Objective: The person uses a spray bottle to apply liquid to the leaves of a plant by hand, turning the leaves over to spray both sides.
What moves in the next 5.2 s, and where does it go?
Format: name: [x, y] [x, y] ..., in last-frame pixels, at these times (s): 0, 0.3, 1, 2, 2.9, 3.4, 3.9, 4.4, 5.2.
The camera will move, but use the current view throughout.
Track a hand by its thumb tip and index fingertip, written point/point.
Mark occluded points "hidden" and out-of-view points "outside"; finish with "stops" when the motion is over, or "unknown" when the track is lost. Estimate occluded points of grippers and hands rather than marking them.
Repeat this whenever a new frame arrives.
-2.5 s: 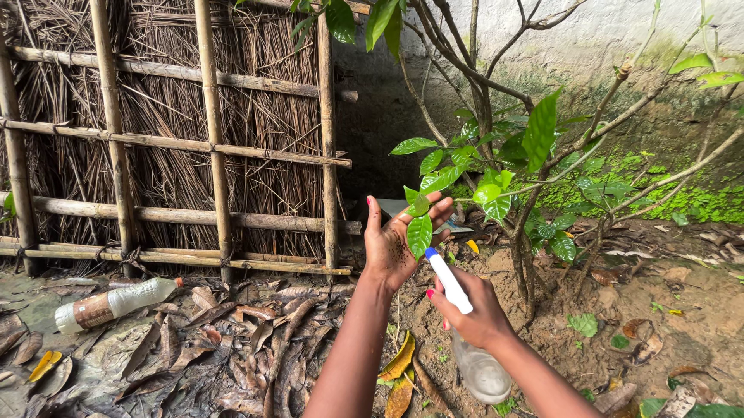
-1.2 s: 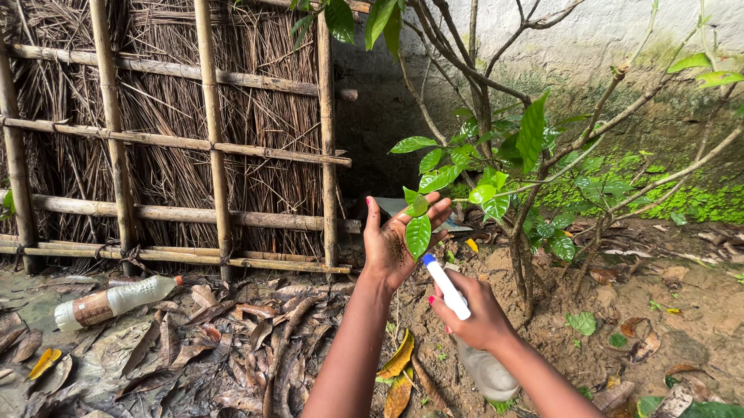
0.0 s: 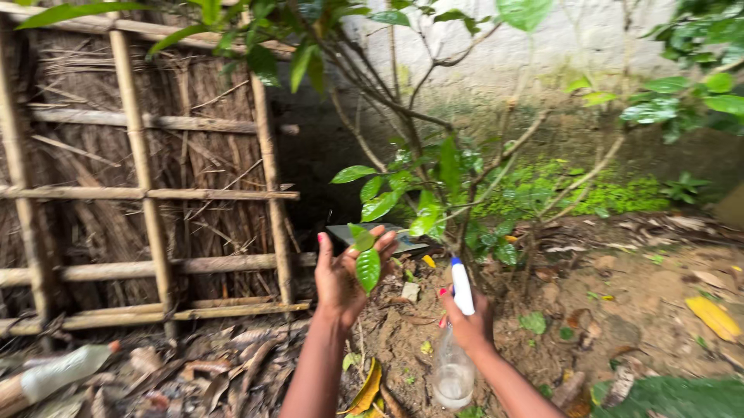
clear spray bottle with white and blue trigger: [457, 343] [473, 332] [501, 354] [494, 332] [530, 348] [525, 354] [531, 355] [533, 353] [539, 357]
thin plant branch with green leaves at its tip: [367, 258] [365, 260] [390, 274] [424, 305] [438, 312] [487, 331] [491, 331] [450, 325] [445, 330]
left hand: [316, 233]/[384, 227] [365, 244]/[382, 233] [390, 274]/[394, 262] [427, 306]/[428, 292] [445, 320]/[447, 316] [494, 332]/[495, 333] [493, 330]/[495, 335] [458, 325]/[455, 329] [450, 329]/[450, 330]
right hand: [445, 295]/[446, 293] [465, 292]/[468, 288] [500, 303]/[504, 304] [491, 278]/[502, 276] [522, 305]/[525, 297] [520, 307]/[528, 308] [521, 309]/[526, 308] [526, 302]/[536, 300] [548, 310]/[562, 310]

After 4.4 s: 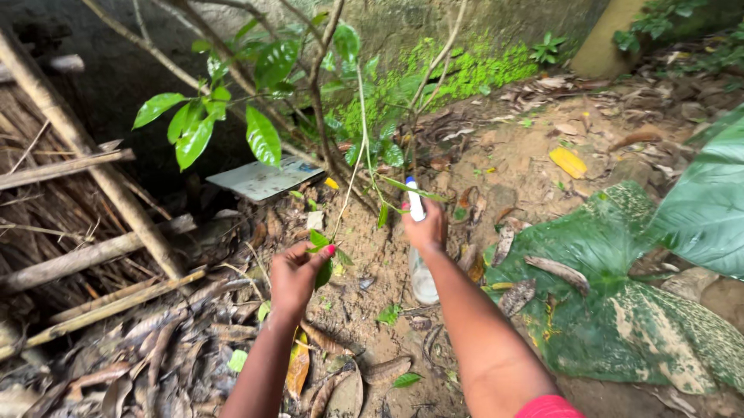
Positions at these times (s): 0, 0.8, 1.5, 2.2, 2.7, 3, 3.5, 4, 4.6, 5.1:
clear spray bottle with white and blue trigger: [421, 250] [428, 252] [422, 262] [413, 262] [411, 263] [406, 261] stops
right hand: [406, 205]/[416, 201] [428, 206]/[440, 202] [408, 222]/[418, 216] [389, 228]/[398, 213] [390, 229]/[396, 217] [391, 220]/[394, 215] [387, 223]/[391, 215] [380, 224]/[382, 214] [379, 229]/[384, 214] [386, 222]/[389, 215]

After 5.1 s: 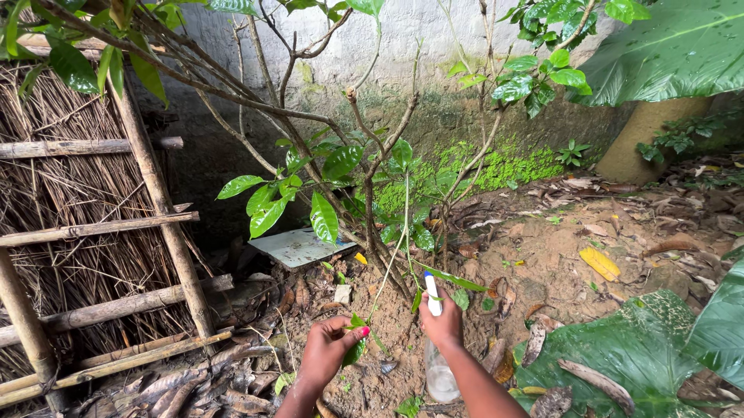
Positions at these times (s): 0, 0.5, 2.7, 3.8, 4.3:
clear spray bottle with white and blue trigger: [437, 341] [427, 307] [453, 248] [485, 224] [439, 238]
right hand: [424, 299]/[426, 293] [417, 280]/[418, 276] [458, 213]/[467, 207] [505, 186]/[518, 180] [450, 202]/[453, 192]

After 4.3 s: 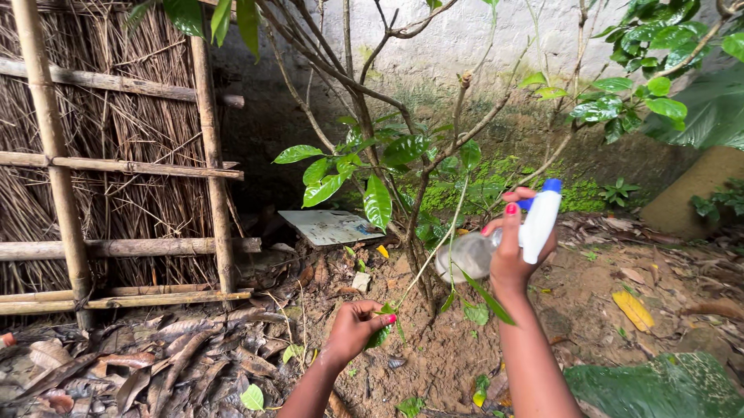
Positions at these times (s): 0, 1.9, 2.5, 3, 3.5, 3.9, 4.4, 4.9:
clear spray bottle with white and blue trigger: [494, 240] [504, 248] [457, 277] [450, 280] [423, 284] [417, 286] [422, 307] [430, 303]
thin plant branch with green leaves at its tip: [385, 322] [387, 309] hidden hidden [393, 305] [389, 313] [384, 323] [384, 322]
right hand: [515, 207]/[519, 197] [502, 204]/[504, 206] [408, 275]/[416, 240] [401, 274]/[400, 236] [387, 269]/[391, 240] [380, 268]/[388, 250] [376, 271]/[381, 265] [389, 259]/[391, 251]

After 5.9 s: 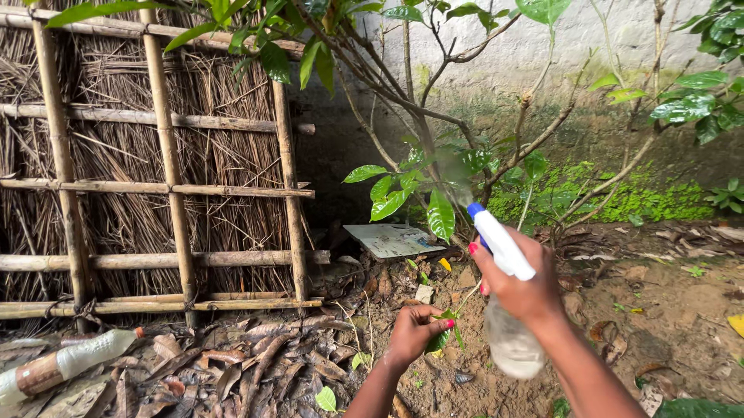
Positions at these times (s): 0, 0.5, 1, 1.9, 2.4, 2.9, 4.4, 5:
clear spray bottle with white and blue trigger: [507, 296] [495, 296] [498, 303] [502, 314] [496, 314] [511, 362] [529, 356] [532, 352]
right hand: [476, 247]/[478, 243] [481, 249]/[478, 246] [478, 251]/[476, 248] [481, 255]/[474, 245] [479, 263]/[470, 251] [482, 312]/[456, 311] [509, 305]/[509, 297] [520, 304]/[520, 301]

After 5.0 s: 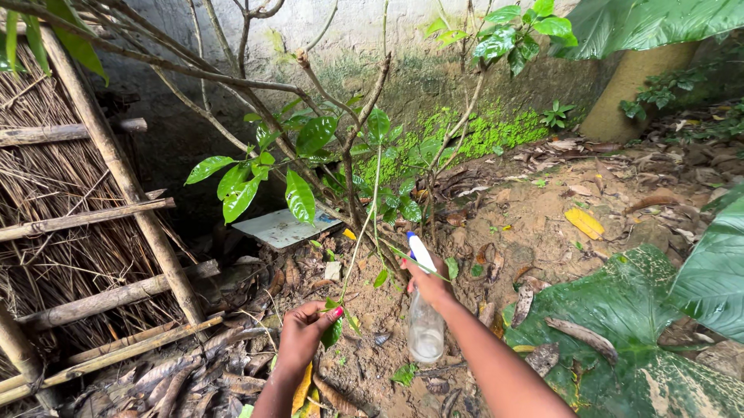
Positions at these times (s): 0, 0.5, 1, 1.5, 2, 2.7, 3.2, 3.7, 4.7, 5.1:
clear spray bottle with white and blue trigger: [424, 302] [415, 295] [401, 280] [381, 268] [383, 264] [417, 279] [436, 308] [429, 289] [435, 289] [428, 277]
right hand: [405, 262]/[405, 259] [394, 259]/[395, 255] [386, 241]/[386, 237] [361, 231]/[362, 226] [367, 236]/[368, 227] [407, 235]/[410, 235] [413, 261]/[416, 262] [416, 250]/[419, 250] [425, 249]/[431, 245] [420, 237]/[428, 236]

